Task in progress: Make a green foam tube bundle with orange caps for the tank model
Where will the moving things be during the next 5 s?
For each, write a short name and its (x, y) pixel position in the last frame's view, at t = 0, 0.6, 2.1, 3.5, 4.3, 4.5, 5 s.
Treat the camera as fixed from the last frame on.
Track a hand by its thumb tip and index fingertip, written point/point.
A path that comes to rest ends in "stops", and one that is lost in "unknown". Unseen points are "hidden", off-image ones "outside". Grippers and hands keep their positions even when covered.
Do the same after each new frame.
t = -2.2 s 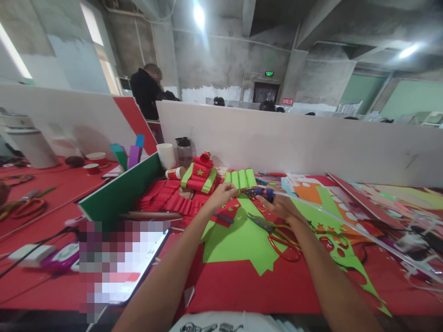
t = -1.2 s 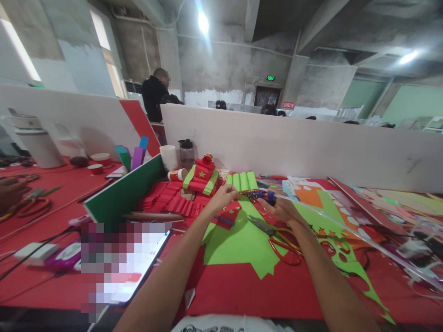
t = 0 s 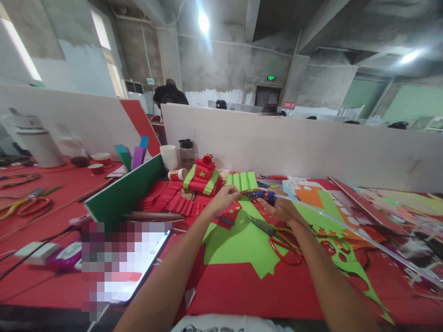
blue hot glue gun: (267, 196) (268, 196) (270, 200) (274, 178) (297, 176) (296, 182) (292, 201)
left hand: (241, 193)/(238, 199) (241, 193)/(238, 198) (241, 194)/(237, 198) (239, 185)/(235, 189) (241, 191)/(237, 195) stops
right hand: (260, 200)/(263, 201) (262, 199)/(266, 200) (266, 204)/(273, 210) (273, 190)/(271, 188) (292, 185)/(292, 183) (295, 191)/(296, 194) (288, 205)/(294, 204)

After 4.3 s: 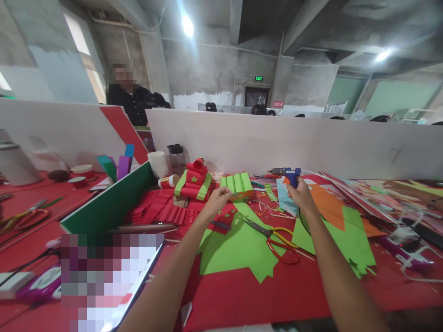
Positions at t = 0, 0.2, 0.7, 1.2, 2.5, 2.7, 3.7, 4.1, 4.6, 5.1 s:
blue hot glue gun: (289, 174) (289, 180) (287, 199) hidden (278, 201) stops
green foam tube bundle with orange caps: (237, 184) (237, 184) (237, 184) (237, 184) (248, 180) (246, 181) (243, 186) (241, 186) (241, 187) (244, 180)
left hand: (234, 193)/(231, 198) (235, 194)/(232, 199) (236, 196)/(232, 201) (234, 196)/(231, 201) (232, 188)/(229, 192) (232, 188)/(229, 194) (231, 189)/(225, 195) (232, 189)/(228, 195) (232, 189)/(231, 194) (226, 180)/(229, 182)
right hand: (285, 184)/(285, 181) (289, 189)/(290, 191) (284, 203)/(289, 202) (265, 192)/(256, 180) (255, 180)/(246, 172) (253, 183)/(242, 176) (250, 186)/(237, 181) (249, 187)/(236, 181) (248, 188)/(234, 182) (248, 187)/(239, 176)

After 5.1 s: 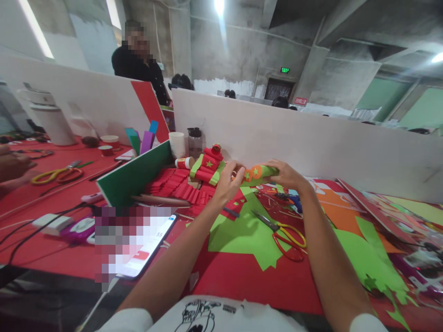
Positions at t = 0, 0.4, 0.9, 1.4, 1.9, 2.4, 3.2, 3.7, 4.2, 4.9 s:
left hand: (244, 169)/(246, 171) (255, 187)/(264, 172) (254, 188)/(265, 171) (256, 184)/(262, 165) (255, 187)/(267, 174) (257, 188)/(266, 176) (254, 181)/(253, 182) (257, 183)/(252, 179) (254, 180)/(253, 181) (247, 171)/(243, 171)

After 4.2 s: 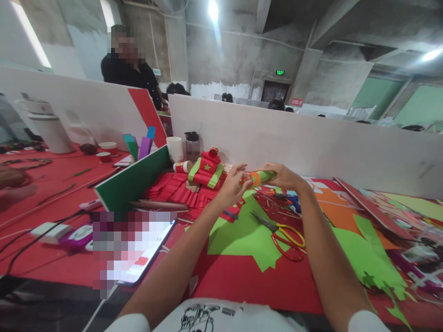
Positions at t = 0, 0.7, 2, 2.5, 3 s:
green foam tube bundle with orange caps: (259, 178) (258, 178) (261, 178) (259, 172) (257, 168)
left hand: (251, 182)/(250, 183) (243, 173)/(240, 174) (244, 176)/(243, 178) (244, 178)/(241, 169) (242, 180)/(239, 167)
right hand: (262, 183)/(253, 174) (265, 183)/(256, 172) (271, 168)/(273, 163) (276, 171)/(276, 154) (271, 175)/(270, 162)

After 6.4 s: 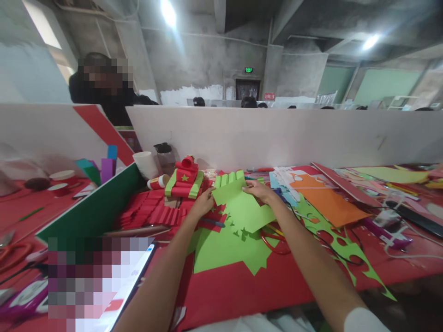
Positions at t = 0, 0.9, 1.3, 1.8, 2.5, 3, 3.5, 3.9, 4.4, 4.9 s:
green foam sheet with jagged star cutouts: (242, 207) (241, 166) (233, 182) (233, 224) (228, 230) (243, 237) (249, 244) (253, 243) (254, 246) (255, 249)
scissors with red and yellow handles: (269, 234) (269, 234) (269, 234) (269, 234) (271, 204) (272, 192) (281, 170) (267, 203) (269, 207) (296, 216)
right hand: (240, 190)/(239, 187) (258, 160)/(260, 159) (252, 164)/(254, 162) (239, 199)/(236, 194) (255, 222)/(248, 217) (266, 189)/(262, 179) (276, 168)/(275, 150) (263, 206)/(256, 199) (265, 210)/(260, 208) (242, 214)/(238, 210)

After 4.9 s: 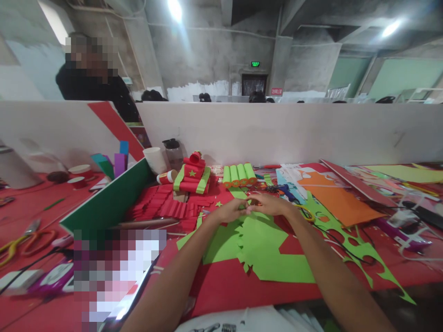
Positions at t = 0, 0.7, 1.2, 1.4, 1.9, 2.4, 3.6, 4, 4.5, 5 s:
left hand: (252, 214)/(250, 215) (256, 216)/(249, 208) (249, 215)/(251, 209) (255, 216)/(251, 208) (250, 217)/(251, 209) (255, 216)/(250, 208) (249, 217)/(252, 211) (256, 218)/(252, 215) (251, 216)/(252, 216) (242, 202)/(241, 203)
right hand: (249, 209)/(244, 205) (251, 212)/(242, 197) (253, 214)/(245, 197) (253, 212)/(244, 197) (252, 214)/(243, 199) (251, 214)/(243, 198) (253, 213)/(245, 200) (253, 213)/(243, 198) (252, 213)/(243, 198) (255, 213)/(246, 200)

